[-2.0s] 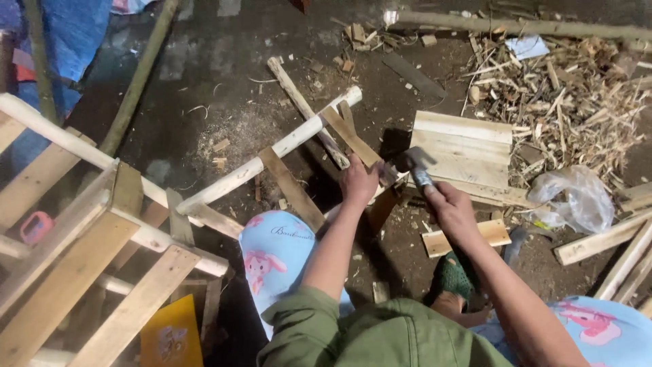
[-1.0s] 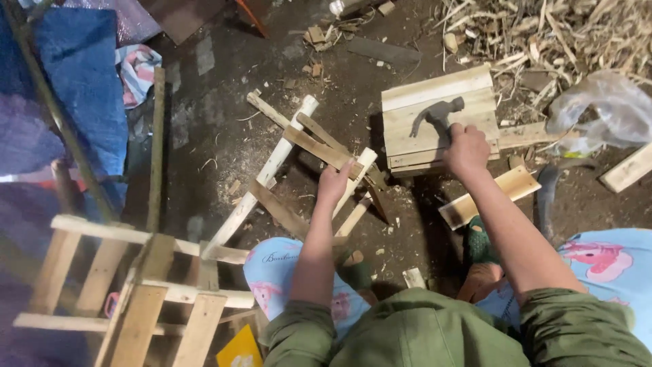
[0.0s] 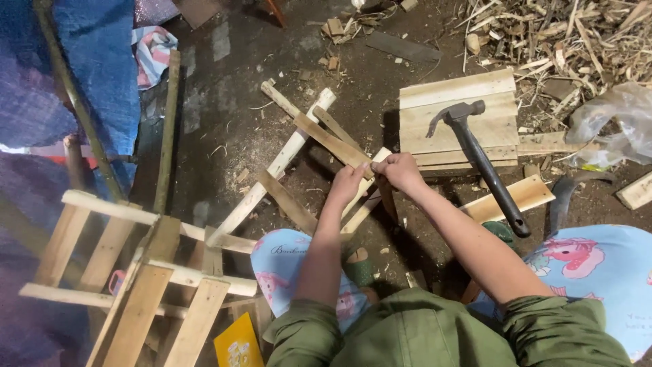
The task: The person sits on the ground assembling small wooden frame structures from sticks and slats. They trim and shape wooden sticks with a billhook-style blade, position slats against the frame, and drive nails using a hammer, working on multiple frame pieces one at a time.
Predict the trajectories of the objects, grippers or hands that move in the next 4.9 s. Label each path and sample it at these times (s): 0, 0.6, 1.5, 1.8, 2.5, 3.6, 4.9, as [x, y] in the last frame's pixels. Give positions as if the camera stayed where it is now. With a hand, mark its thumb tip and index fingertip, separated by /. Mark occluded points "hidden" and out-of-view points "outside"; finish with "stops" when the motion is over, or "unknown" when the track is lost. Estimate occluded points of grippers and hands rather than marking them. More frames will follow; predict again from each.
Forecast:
claw hammer: [479, 158] [479, 158] [462, 149] [477, 158] [417, 191] [399, 196] [458, 150]
left hand: [366, 165]/[365, 177] [359, 161]/[355, 172] [356, 162]/[347, 164] [355, 156]/[337, 161] [355, 158]/[351, 164] [352, 157]/[347, 164] [383, 192]/[356, 187]
right hand: [374, 169]/[380, 176] [380, 167]/[381, 170] [439, 144]/[447, 136] [471, 171]/[490, 161] [418, 194]/[421, 201] [407, 194]/[408, 202] [463, 158]/[469, 142]

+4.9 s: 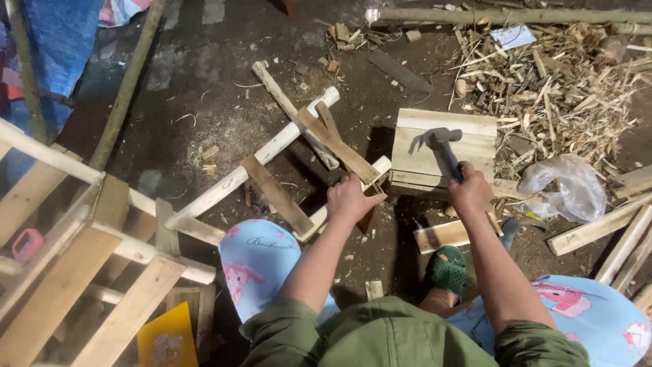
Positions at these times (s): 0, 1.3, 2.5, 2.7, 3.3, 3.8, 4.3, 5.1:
small wooden frame of sticks and slats: [302, 161] [316, 159] [316, 164] [316, 163] [314, 164] [314, 164] [311, 161] [306, 159]
left hand: [386, 196]/[356, 186] [382, 207]/[368, 196] [378, 177]/[369, 194] [378, 178]/[371, 196] [378, 182]/[371, 203] [376, 179]/[368, 198] [365, 171]/[360, 176] [370, 165]/[363, 174]
right hand: [454, 181]/[462, 167] [381, 209]/[390, 209] [384, 225]/[399, 213] [384, 217]/[396, 215] [383, 216]/[393, 216] [392, 191]/[395, 191] [382, 187]/[390, 188] [410, 171]/[414, 168]

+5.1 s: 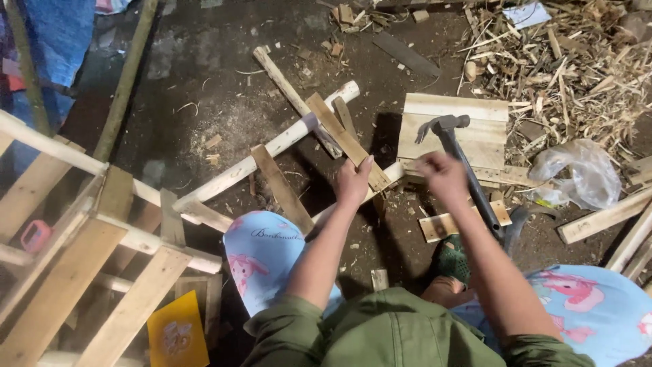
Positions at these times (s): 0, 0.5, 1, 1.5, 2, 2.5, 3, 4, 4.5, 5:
claw hammer: [463, 166] [464, 166] [457, 196] [431, 211] [436, 207] [445, 207] [449, 207] [450, 205] [432, 209] [421, 211]
right hand: [414, 167]/[419, 163] [458, 172]/[470, 164] [450, 196]/[449, 202] [423, 217]/[429, 201] [426, 213]/[432, 196] [432, 214]/[439, 196] [441, 212]/[442, 193] [445, 213]/[446, 196] [422, 217]/[428, 195] [414, 222]/[419, 200]

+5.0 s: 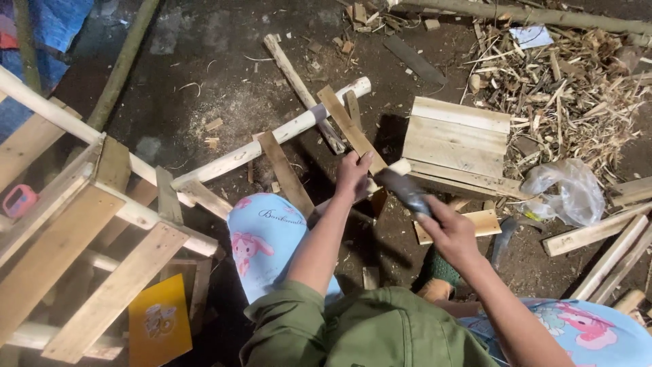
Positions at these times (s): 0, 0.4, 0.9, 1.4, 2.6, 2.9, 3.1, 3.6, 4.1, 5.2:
claw hammer: [424, 209] [435, 205] [424, 203] [424, 207] [469, 183] [478, 189] [479, 186] [479, 186] [479, 186] [470, 182]
small wooden frame of sticks and slats: [313, 144] [312, 144] [310, 143] [313, 143] [327, 146] [329, 145] [333, 144] [332, 144] [335, 148] [328, 145]
left hand: [371, 156]/[364, 163] [371, 155]/[363, 164] [374, 153]/[363, 162] [374, 154]/[363, 161] [376, 182]/[360, 161] [379, 180]/[365, 167] [383, 179]/[376, 174] [377, 186]/[371, 174] [376, 180]/[369, 184] [385, 171]/[378, 167]
right hand: [417, 218]/[422, 198] [430, 213]/[434, 192] [422, 213]/[426, 195] [420, 215]/[423, 200] [462, 181]/[470, 169] [444, 167]/[453, 151] [398, 176]/[402, 165] [390, 177]/[392, 167] [394, 174]/[399, 172] [457, 189]/[473, 180]

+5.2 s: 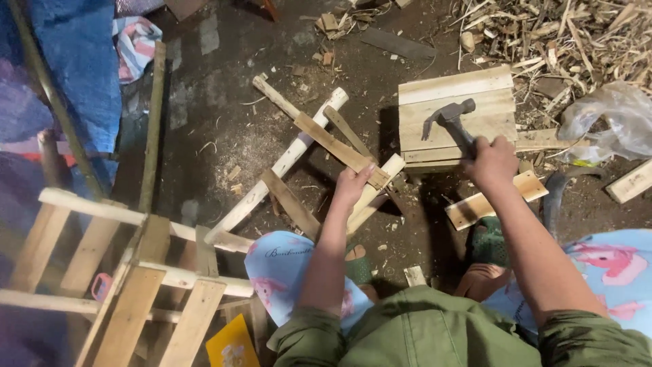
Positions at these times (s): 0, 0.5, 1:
claw hammer: [472, 153] [456, 157] [413, 207]
right hand: [464, 162]/[479, 147] [448, 154]/[454, 160] [416, 217]/[417, 193]

